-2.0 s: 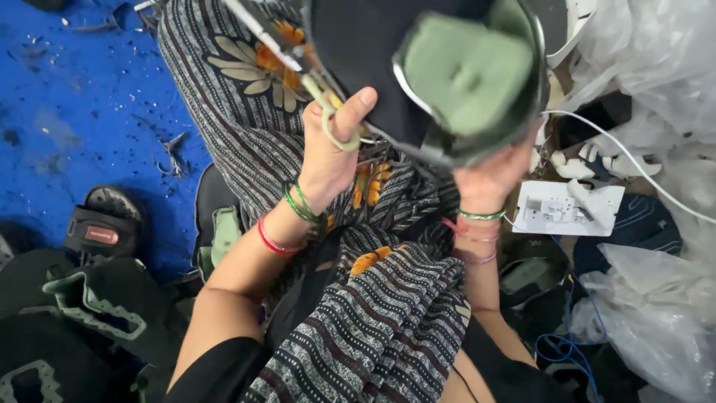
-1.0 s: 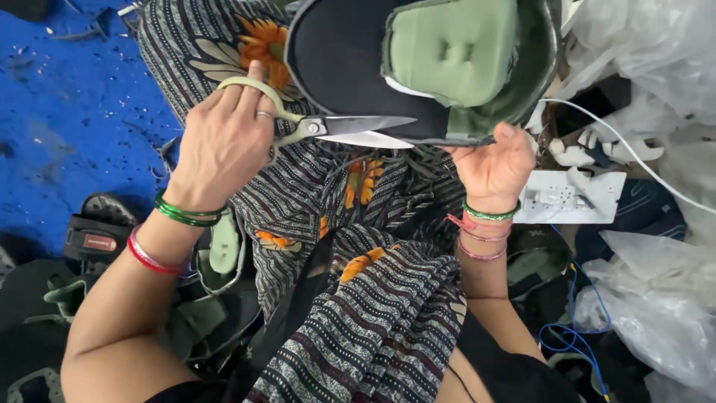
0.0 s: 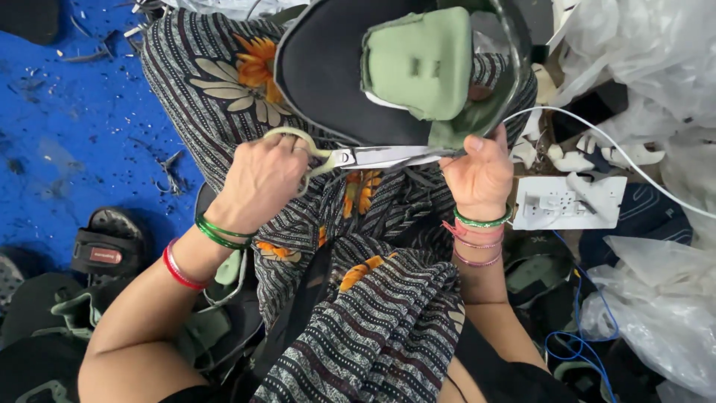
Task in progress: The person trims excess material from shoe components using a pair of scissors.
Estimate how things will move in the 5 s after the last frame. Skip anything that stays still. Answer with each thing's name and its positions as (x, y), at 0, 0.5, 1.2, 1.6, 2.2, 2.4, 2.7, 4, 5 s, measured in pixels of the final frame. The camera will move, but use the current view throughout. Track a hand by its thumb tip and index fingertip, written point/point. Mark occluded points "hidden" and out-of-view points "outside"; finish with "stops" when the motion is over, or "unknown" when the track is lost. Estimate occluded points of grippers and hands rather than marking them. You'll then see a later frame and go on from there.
large scissors with pale green handles: (345, 158) (352, 158) (359, 177) (352, 178) (360, 178) (350, 163) (283, 85) (386, 196) (376, 200)
black shoe upper with green tongue: (403, 69) (391, 67) (370, 72) (420, 80) (425, 82) (438, 84) (431, 114) (529, 58) (512, 68)
left hand: (296, 165)/(298, 154) (310, 167)/(305, 161) (332, 197)/(330, 191) (333, 209)/(323, 200) (353, 216)/(339, 209) (353, 202)/(340, 196) (335, 137)/(310, 122) (378, 241)/(383, 233) (364, 253)/(373, 242)
right hand: (471, 141)/(475, 91) (462, 136)/(464, 86) (461, 116)/(441, 101) (470, 128)/(468, 89) (451, 141)/(458, 101) (478, 141)/(490, 103) (542, 149)/(508, 139) (472, 113)/(510, 85) (454, 135)/(488, 106)

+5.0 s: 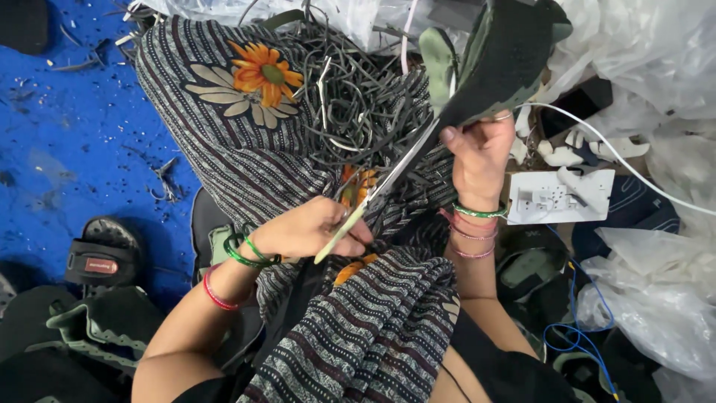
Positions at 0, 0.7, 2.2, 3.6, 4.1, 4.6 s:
large scissors with pale green handles: (370, 199) (349, 161) (397, 178) (374, 167) (351, 169) (328, 177)
black shoe upper with green tongue: (498, 65) (478, 78) (447, 93) (410, 94) (414, 98) (429, 96)
left hand: (360, 251)/(369, 241) (368, 212)/(361, 199) (389, 234)/(397, 205) (373, 230)/(391, 205) (344, 230)/(362, 204) (311, 236)/(332, 220)
right hand: (445, 133)/(476, 103) (446, 122)/(468, 105) (455, 97)/(493, 59) (407, 125)/(429, 78) (399, 145)/(419, 92) (400, 150)/(417, 102)

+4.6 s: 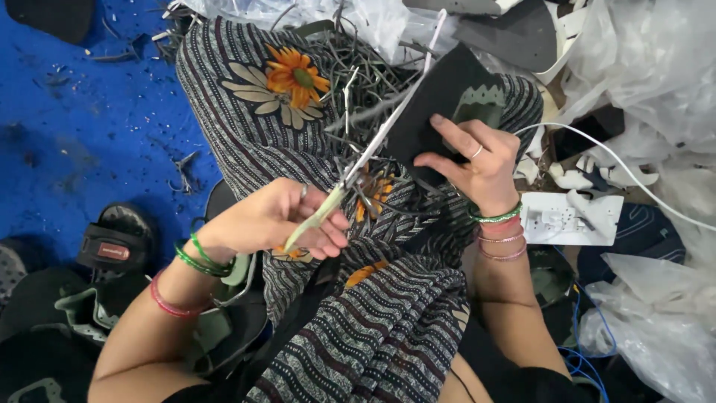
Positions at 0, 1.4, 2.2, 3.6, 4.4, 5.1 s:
large scissors with pale green handles: (345, 182) (346, 158) (350, 64) (294, 36) outside (228, 119)
black shoe upper with green tongue: (447, 112) (466, 126) (434, 136) outside outside (346, 116)
left hand: (323, 238)/(344, 225) (331, 214)/(339, 201) (370, 109)/(355, 107) (361, 89)/(346, 48) outside (338, 162)/(324, 113)
right hand: (415, 162)/(436, 117) (443, 168)/(473, 128) (507, 92)/(462, 62) outside (361, 303)/(309, 281) (528, 372)/(525, 353)

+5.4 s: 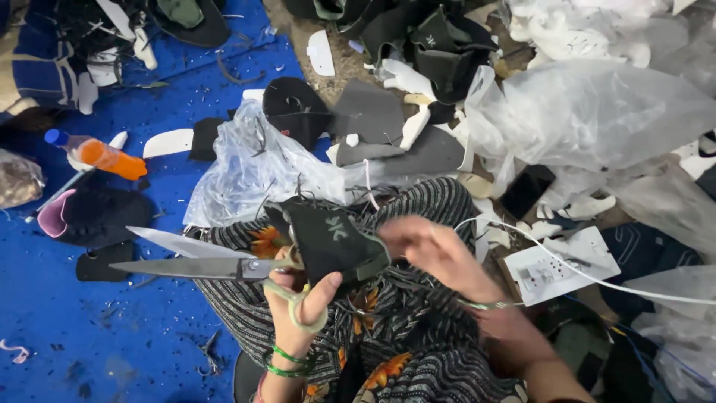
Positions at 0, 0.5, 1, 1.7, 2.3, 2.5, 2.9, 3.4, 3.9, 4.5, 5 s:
large scissors with pale green handles: (253, 269) (342, 312) (334, 310) (254, 317) (363, 243) (363, 225) (392, 203) (331, 168) (349, 164) (331, 193) (348, 195)
black shoe upper with green tongue: (333, 241) (396, 196) (369, 16) (390, 196) (429, 191) (409, 172) (405, 163) (463, 113) (421, 100) (370, 100) (365, 113)
left hand: (335, 278)/(315, 256) (356, 358)/(360, 336) (326, 370)/(337, 354) (346, 318)/(340, 274) (411, 258)/(381, 249) (413, 241)/(386, 231) (413, 231)/(394, 221) (368, 189)/(351, 168) (376, 203)/(362, 190) (334, 216)/(312, 195) (324, 220)/(321, 210)
right hand: (404, 261)/(390, 256) (443, 191)/(422, 180) (418, 31)/(410, 3) (435, 233)/(432, 187) (446, 234)/(451, 171) (443, 200)/(441, 156) (452, 169)/(444, 141) (470, 138)/(501, 105) (452, 111)/(472, 86) (448, 90)/(433, 75) (438, 112)/(427, 96)

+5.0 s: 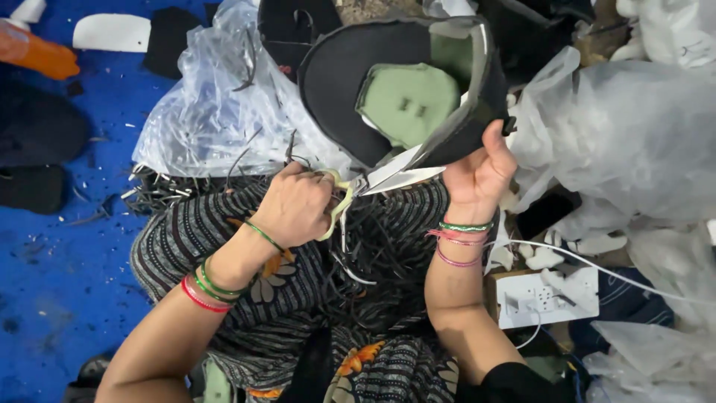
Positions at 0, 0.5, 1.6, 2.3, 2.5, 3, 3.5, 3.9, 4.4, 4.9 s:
large scissors with pale green handles: (358, 185) (364, 179) (361, 162) (371, 176) (367, 175) (366, 176) (367, 170) (365, 164) (365, 166) (287, 112)
black shoe upper with green tongue: (405, 92) (392, 86) (382, 78) (398, 78) (405, 77) (386, 82) (407, 64) (400, 67) (410, 73) (368, 96)
left hand: (323, 207)/(322, 196) (336, 212)/(327, 197) (355, 210)/(336, 201) (348, 215)/(341, 204) (355, 210)/(335, 205) (357, 216)/(332, 209) (356, 206)/(337, 202) (355, 207)/(339, 201) (358, 210)/(339, 205) (330, 154)/(324, 159)
right hand: (497, 123)/(487, 96) (478, 126)/(474, 91) (428, 133)/(444, 89) (446, 141)/(446, 102) (449, 142)/(444, 106) (453, 137)/(431, 102) (426, 137)/(430, 110) (407, 141)/(411, 113) (409, 138)/(418, 102) (436, 131)/(414, 105)

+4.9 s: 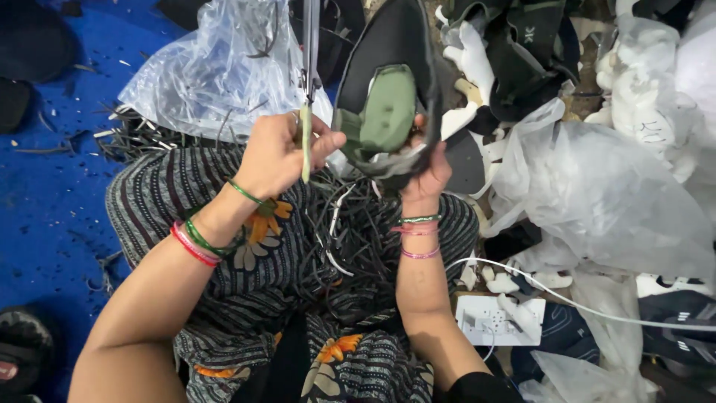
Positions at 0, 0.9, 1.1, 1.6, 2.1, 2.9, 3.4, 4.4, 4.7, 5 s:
large scissors with pale green handles: (309, 87) (355, 194) (360, 189) (359, 189) (359, 178) (330, 104) (249, 72) (347, 153) (355, 163) (346, 154)
black shoe upper with green tongue: (388, 95) (413, 106) (417, 101) (429, 98) (426, 91) (403, 100) (366, 74) (398, 102) (404, 96) (437, 101)
left hand: (342, 141)/(331, 144) (321, 231)/(322, 219) (329, 217)/(324, 212) (323, 222)/(323, 213) (345, 217)/(325, 205) (360, 166)/(355, 173) (320, 105)/(299, 132) (304, 147)/(300, 141) (312, 159)/(308, 156) (306, 168)/(303, 151)
right hand: (439, 146)/(423, 116) (430, 180)/(447, 126) (423, 179)/(458, 108) (427, 179)/(461, 110) (414, 167)/(454, 108) (446, 154)/(445, 110) (452, 137)/(425, 103) (468, 144)/(456, 121) (472, 143)/(465, 121) (489, 153)/(484, 123)

